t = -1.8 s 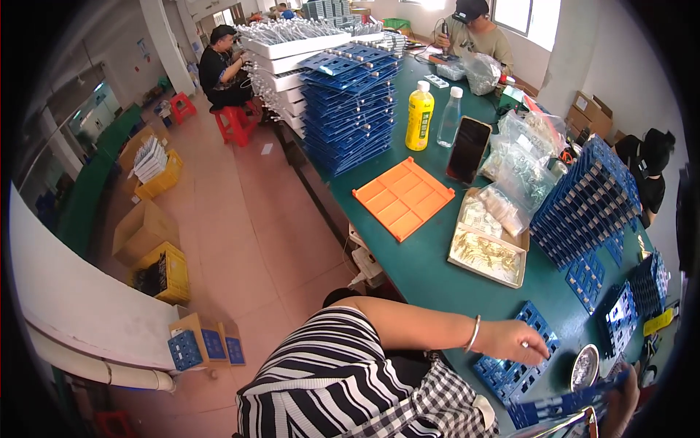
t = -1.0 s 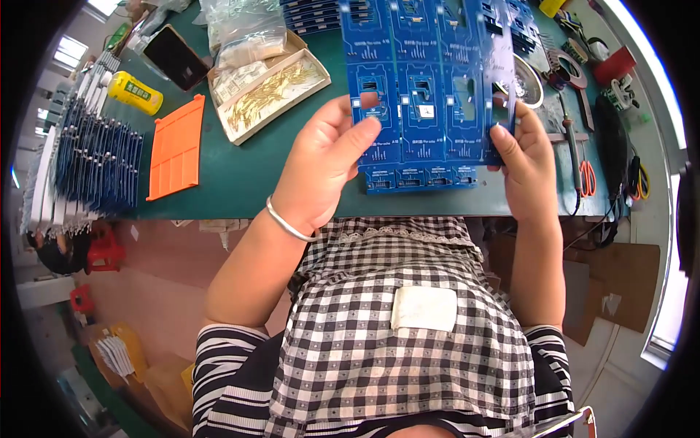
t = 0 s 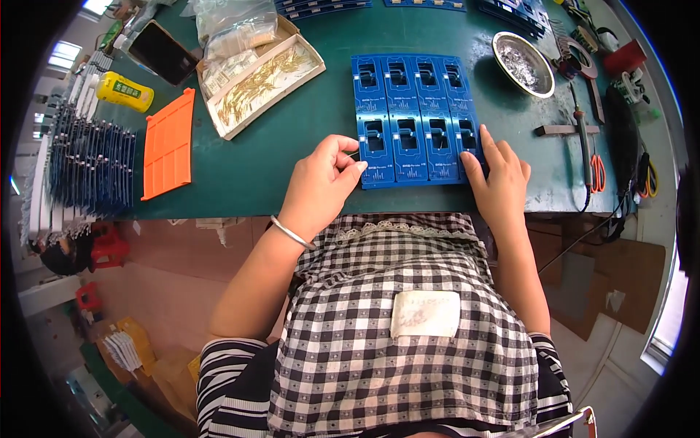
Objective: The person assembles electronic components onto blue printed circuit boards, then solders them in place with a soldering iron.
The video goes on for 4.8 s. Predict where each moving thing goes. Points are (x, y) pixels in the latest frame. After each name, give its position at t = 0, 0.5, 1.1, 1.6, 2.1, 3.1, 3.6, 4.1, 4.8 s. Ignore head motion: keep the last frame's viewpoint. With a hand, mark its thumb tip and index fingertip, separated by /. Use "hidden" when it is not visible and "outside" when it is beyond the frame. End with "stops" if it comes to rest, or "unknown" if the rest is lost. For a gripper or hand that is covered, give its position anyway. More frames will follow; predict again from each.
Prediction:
blue circuit board panel: (416, 118) (421, 128) (417, 127) (418, 111) (404, 130) (425, 153) (430, 163) (434, 166) (433, 168)
thin solder wire: hidden hidden hidden hidden (258, 176) (257, 193) (257, 192) (253, 192) (247, 191)
left hand: (362, 166)/(353, 151) (365, 187)/(357, 166) (359, 200)/(361, 176) (385, 184)/(393, 174) (264, 74)/(272, 71) (271, 103)/(269, 101) (263, 103)/(266, 96) (260, 107)/(265, 99) (254, 103)/(262, 96)
right hand: (464, 156)/(484, 130) (473, 179)/(489, 148) (487, 181)/(489, 142) (422, 189)/(408, 167) (397, 128)/(397, 81) (471, 183)/(468, 145) (480, 203)/(483, 167) (487, 209)/(488, 174) (489, 218)/(491, 182)

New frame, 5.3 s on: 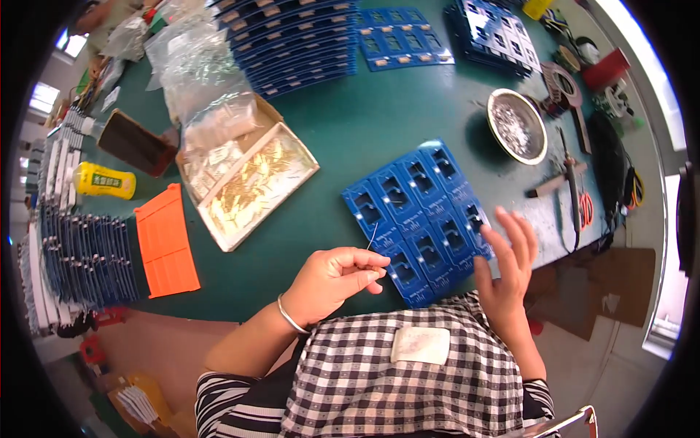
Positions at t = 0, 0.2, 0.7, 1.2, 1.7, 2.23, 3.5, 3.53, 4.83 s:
thin solder wire: (372, 238) (401, 243) (416, 262) (389, 259) (388, 256) (392, 257) (393, 237) stops
small gold metal pins: (383, 270) (405, 281) (412, 288) hidden hidden hidden hidden hidden hidden
left hand: (373, 275)/(384, 260) (395, 284)/(401, 260) (400, 296)/(408, 272) (378, 288)/(386, 274) (380, 284)/(387, 270) (388, 282)/(392, 250) (391, 271)/(396, 257) (392, 272)/(397, 258) (382, 268)/(388, 243)
right hand: (477, 258)/(481, 230) (427, 284)/(425, 271) (418, 288)/(422, 285) (421, 278)/(423, 271) (419, 280)/(420, 273) (420, 283)/(420, 270) (404, 268)/(407, 265) (404, 268)/(407, 265) (410, 261)/(406, 251)

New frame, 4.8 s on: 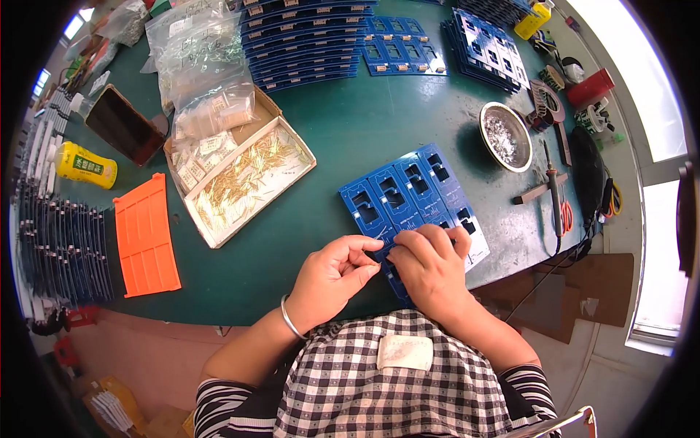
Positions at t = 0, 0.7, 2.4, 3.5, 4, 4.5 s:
thin solder wire: (380, 235) hidden (364, 245) stops
left hand: (373, 270)/(379, 245) (386, 278)/(389, 250) (364, 277)/(362, 267) stops
right hand: (399, 263)/(396, 253) (399, 271)/(397, 268) (427, 274)/(415, 265) (417, 266)/(405, 245) (413, 269)/(402, 239) (391, 276)/(375, 249)

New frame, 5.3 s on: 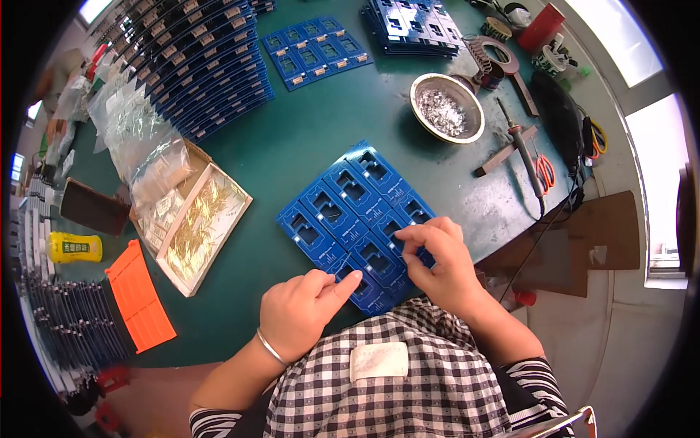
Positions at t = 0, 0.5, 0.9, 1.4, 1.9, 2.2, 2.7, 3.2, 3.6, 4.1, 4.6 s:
thin solder wire: (335, 270) (345, 270) (345, 272) (335, 262) (341, 259) (338, 269) (334, 267) (330, 264) (335, 268) (274, 262) (216, 254)
small gold metal pins: hidden hidden hidden hidden hidden hidden hidden hidden (337, 288) (352, 276) (367, 276)
left hand: (335, 294)/(353, 278) (335, 296)/(354, 278) (335, 297)/(351, 278) (341, 297)/(343, 284) (355, 301)/(351, 285) (344, 299)/(345, 293) (339, 295)/(344, 287) (338, 296)/(341, 282) (329, 285)/(335, 278) (306, 283)/(311, 264) (218, 272)/(235, 250)
right hand: (412, 256)/(400, 239) (392, 251)/(378, 235) (385, 263)/(378, 254) (400, 265)/(391, 251) (363, 298)/(364, 295) (397, 256)/(398, 252) (392, 253)/(393, 249) (392, 277)/(390, 253) (364, 300)/(362, 282) (368, 279)/(366, 275) (381, 277)/(380, 275)

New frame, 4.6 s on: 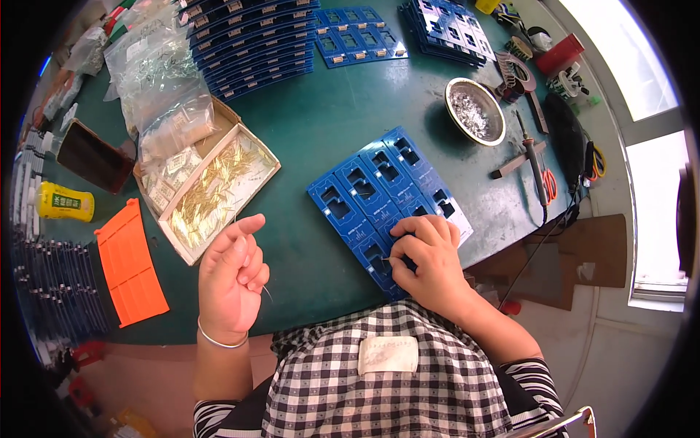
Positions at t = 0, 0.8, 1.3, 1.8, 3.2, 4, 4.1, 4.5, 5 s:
thin solder wire: (236, 219) (242, 221) (251, 221) (332, 249) hidden (211, 318) (212, 314) (209, 286) (217, 288)
left hand: (237, 238)/(257, 216) (255, 246)/(272, 236) (270, 257)/(284, 245) (345, 286)/(354, 273) (353, 279)/(366, 254) (241, 171)/(242, 160) (244, 168)/(243, 160) (232, 159)/(233, 155) (218, 179)/(219, 163)
right hand: (398, 261)/(400, 258) (398, 258)/(398, 256) (405, 264)/(400, 262) (385, 275)/(387, 247) (441, 224)/(440, 216) (444, 225)/(443, 219) (445, 226)/(444, 219) (438, 227)/(438, 219) (433, 222)/(431, 214)

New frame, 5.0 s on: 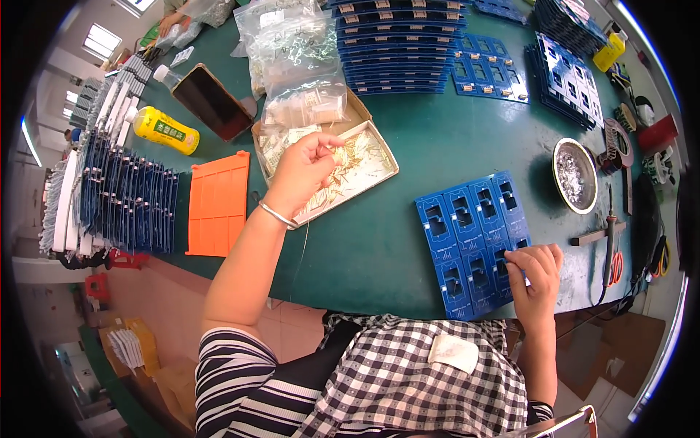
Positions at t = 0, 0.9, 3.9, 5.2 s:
thin solder wire: (302, 254) (455, 271) hidden (444, 244)
left hand: (337, 162)/(342, 148) (450, 300)/(469, 264) unknown
right hand: (510, 265)/(511, 257) (466, 299)/(468, 292) (506, 270)/(511, 265) (489, 293)/(509, 263)

